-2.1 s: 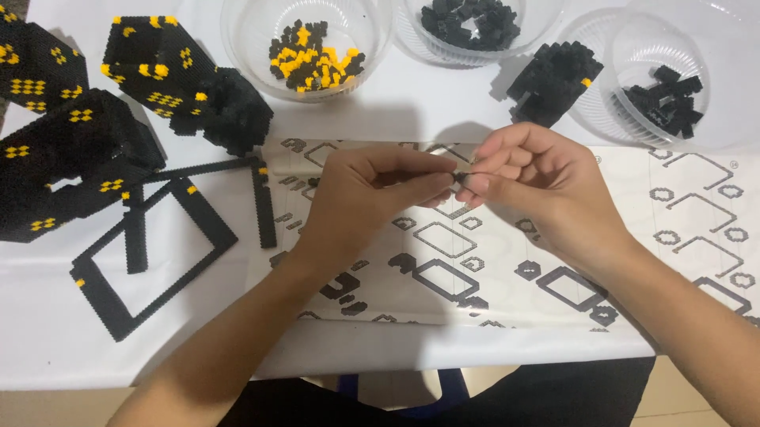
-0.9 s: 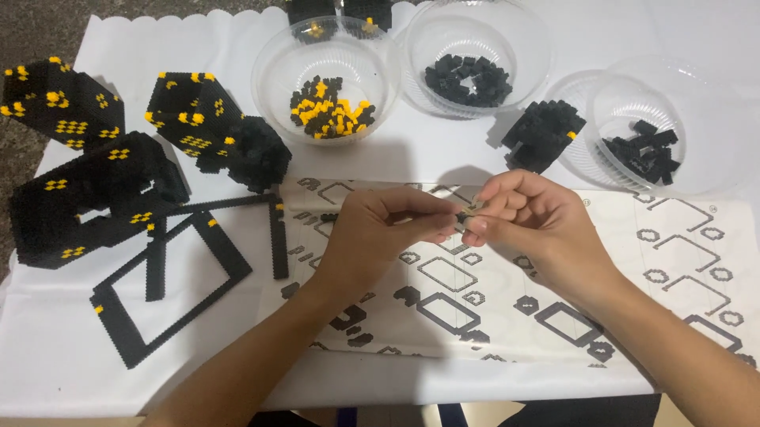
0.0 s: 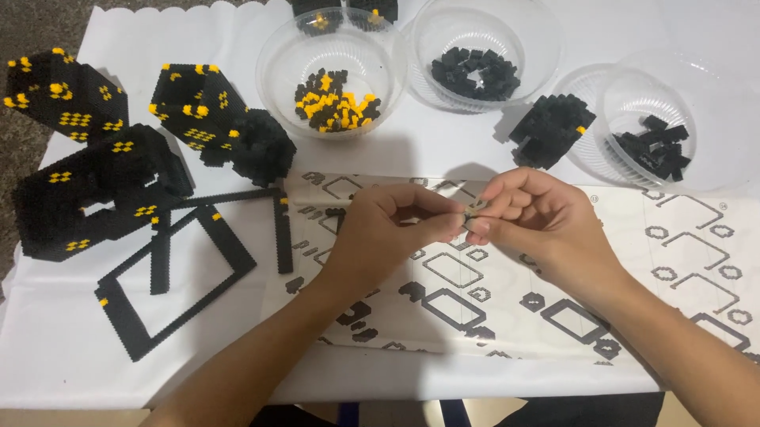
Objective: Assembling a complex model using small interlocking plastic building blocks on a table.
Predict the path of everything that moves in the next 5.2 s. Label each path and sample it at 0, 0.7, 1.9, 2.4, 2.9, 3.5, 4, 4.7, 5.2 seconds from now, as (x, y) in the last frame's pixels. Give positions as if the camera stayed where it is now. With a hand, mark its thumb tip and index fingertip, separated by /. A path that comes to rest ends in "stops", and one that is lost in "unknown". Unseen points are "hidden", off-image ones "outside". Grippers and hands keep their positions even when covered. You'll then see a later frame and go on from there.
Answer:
small white plastic mallet: hidden (382, 205) (408, 226) (437, 197) (439, 216) (446, 208) (447, 210) stops
small black block assembly: (468, 219) (446, 225) (446, 226) (451, 226) (455, 227) (454, 226) (456, 228) (454, 232) (451, 234)
left hand: (460, 221)/(460, 212) (355, 208)/(360, 189) (404, 217)/(411, 202) (420, 211)/(429, 197) (432, 232)/(420, 228) (432, 235)/(428, 225) (427, 239)/(425, 229) (437, 238)/(438, 228) (432, 241)/(432, 230)
right hand: (476, 226)/(482, 206) (460, 235)/(454, 218) (465, 236)/(459, 230) (465, 235)/(467, 231) (466, 237)/(472, 229) (469, 237)/(469, 227) (469, 226)/(472, 222) (463, 231)/(469, 219) (464, 232)/(470, 220)

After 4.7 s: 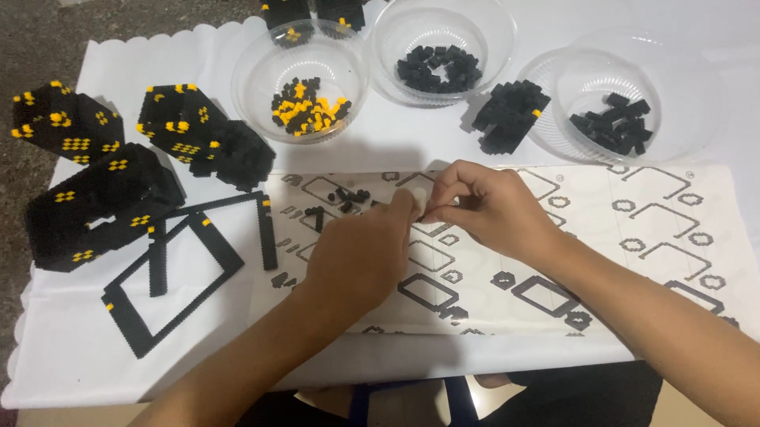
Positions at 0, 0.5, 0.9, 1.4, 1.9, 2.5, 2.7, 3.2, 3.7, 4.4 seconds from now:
small white plastic mallet: (417, 199) (412, 202) (409, 207) (390, 176) (353, 169) (329, 176) (339, 175) (295, 210) stops
small black block assembly: (420, 218) (418, 220) (417, 220) (420, 210) (434, 194) (438, 196) (442, 193) (436, 194) (442, 191) (442, 184)
left hand: (402, 225)/(406, 216) (399, 227)/(400, 218) (398, 227)/(397, 224) (390, 187)/(385, 176) (350, 187)/(353, 172) (325, 190)/(319, 180) (341, 188)/(336, 170) (364, 211)/(386, 198) (358, 196)/(382, 173) (380, 199)/(380, 196)
right hand: (429, 216)/(433, 204) (430, 217)/(433, 205) (428, 218)/(431, 206) (432, 215)/(433, 198) (448, 190)/(453, 175) (450, 196)/(442, 185) (456, 196)/(444, 182) (454, 191)/(441, 179) (445, 202)/(437, 176) (441, 194)/(432, 181)

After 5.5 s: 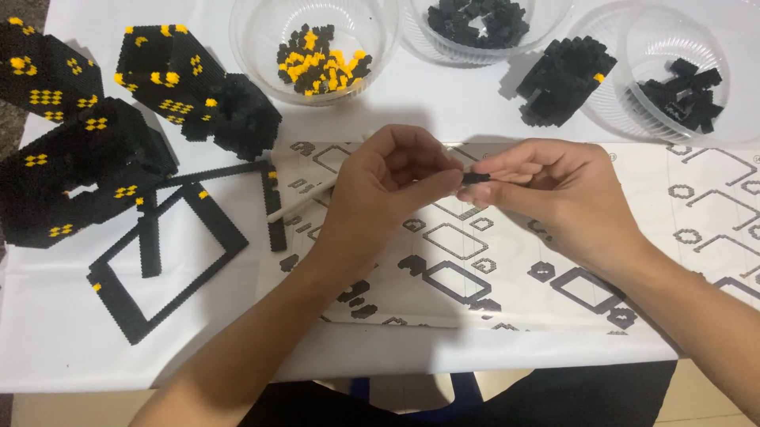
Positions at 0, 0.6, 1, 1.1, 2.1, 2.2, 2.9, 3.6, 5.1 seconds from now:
small white plastic mallet: (316, 192) (316, 192) (316, 192) (316, 192) (316, 192) (316, 192) (364, 161) (434, 162) (385, 124)
small black block assembly: (475, 178) (476, 177) (476, 179) (475, 179) (474, 177) (475, 177) (459, 182) stops
left hand: (457, 179)/(441, 156) (458, 181)/(442, 160) (457, 179)/(445, 161) (459, 181)/(444, 163) (458, 179)/(445, 167) (457, 180)/(446, 167) (373, 183)/(353, 160) (420, 161)/(422, 178) (386, 167)/(371, 156)

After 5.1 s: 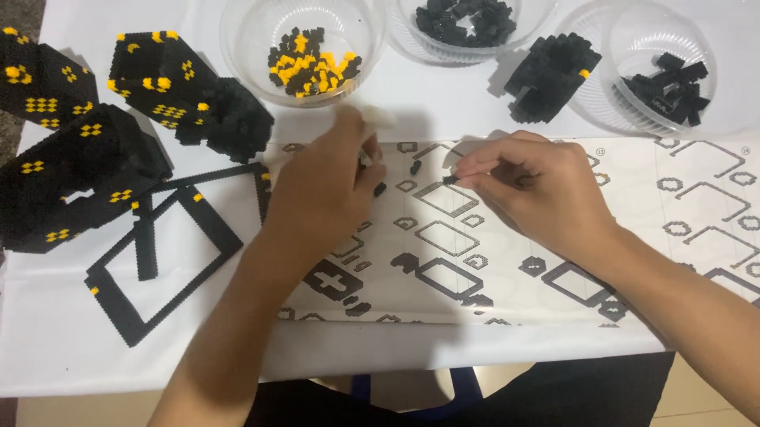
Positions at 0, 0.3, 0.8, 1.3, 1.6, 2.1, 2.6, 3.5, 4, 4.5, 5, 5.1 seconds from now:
small white plastic mallet: (370, 123) (390, 134) (405, 153) (399, 155) (392, 150) (378, 150) (378, 150) (368, 151) (376, 148) (425, 156) (446, 166) (447, 165)
small black block assembly: (450, 180) (451, 179) (446, 185) (457, 175) (457, 171) (451, 162) (456, 161) (453, 166) (454, 162) (444, 176) (455, 176) (455, 179)
left hand: (375, 166)/(360, 156) (382, 172)/(374, 160) (438, 195)/(408, 181) (458, 188)/(426, 172) (445, 175)/(398, 166) (439, 166)/(396, 155) (440, 168)/(385, 167) (438, 172)/(392, 167) (441, 169)/(386, 168) (423, 163)/(409, 190) (441, 172)/(431, 174) (446, 169)/(426, 171)
right hand: (468, 182)/(459, 175) (465, 180)/(460, 177) (458, 194)/(453, 162) (465, 190)/(455, 144) (471, 185)/(458, 137) (473, 174)/(466, 127) (477, 170)/(471, 129) (480, 175)/(474, 133) (468, 179)/(470, 140) (460, 179)/(454, 158) (464, 178)/(459, 152) (465, 183)/(456, 140)

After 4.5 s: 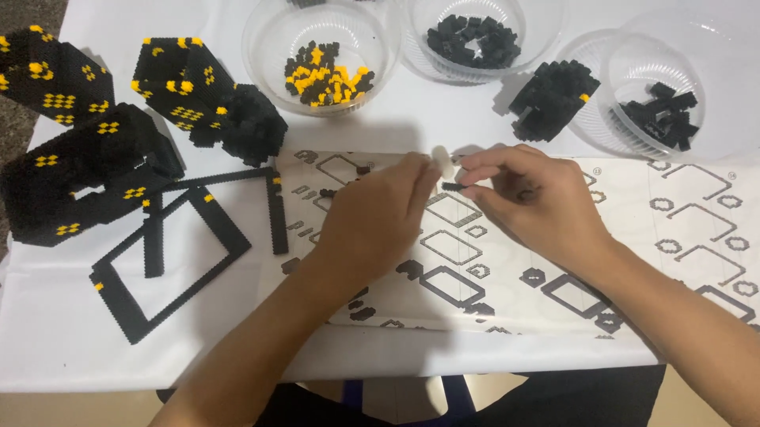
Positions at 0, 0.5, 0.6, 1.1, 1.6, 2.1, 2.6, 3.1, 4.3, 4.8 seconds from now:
small white plastic mallet: (437, 166) (455, 176) (457, 176) (468, 172) (462, 178) (425, 145) (372, 152) (372, 159) (330, 190) (330, 190)
small black block assembly: (452, 186) (462, 187) (462, 189) (467, 190) (466, 190) (460, 185) (466, 181) (471, 181) (460, 193) (460, 193)
left hand: (433, 173)/(418, 198) (450, 183)/(438, 185) (455, 180)/(435, 181) (462, 178)/(449, 184) (447, 184)/(453, 173) (405, 171)/(413, 115) (378, 157)/(377, 116) (376, 163)/(369, 130) (449, 197)/(450, 172) (450, 198)/(449, 171)
right hand: (467, 190)/(462, 170) (471, 189)/(467, 165) (471, 194)/(465, 153) (473, 196)/(464, 150) (471, 196)/(465, 153) (475, 193)/(474, 162) (478, 189)/(478, 160) (487, 184)/(476, 163) (473, 203)/(473, 174) (472, 202)/(471, 177)

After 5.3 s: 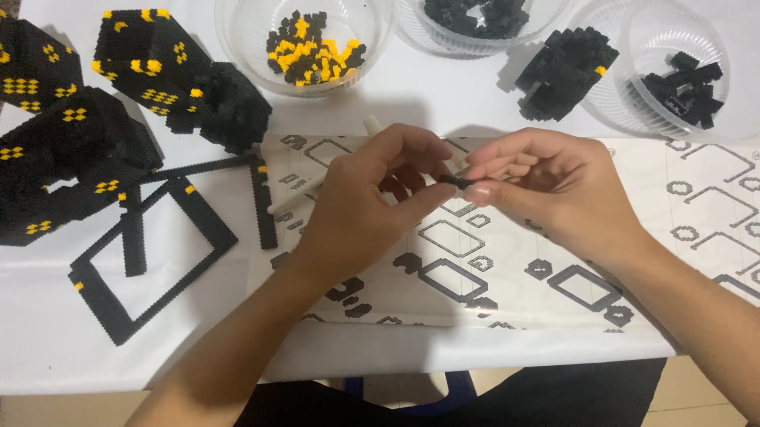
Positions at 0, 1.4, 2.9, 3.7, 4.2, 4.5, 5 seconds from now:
small white plastic mallet: (316, 181) (316, 181) (316, 181) (335, 132) (344, 108) (340, 114) (428, 118)
small black block assembly: (457, 181) (468, 166) (471, 163) (451, 171) (446, 185) (451, 184) (452, 183)
left hand: (452, 192)/(449, 162) (364, 151)/(375, 135) (450, 163)/(456, 152) (393, 118)/(382, 107) (339, 124)/(333, 105) (361, 119)/(333, 162) (429, 130)/(394, 146)
right hand: (472, 193)/(470, 168) (490, 163)/(465, 152) (490, 166)/(472, 143) (471, 176)/(450, 169) (468, 191)/(453, 185) (469, 192)/(461, 174) (469, 187)/(471, 174)

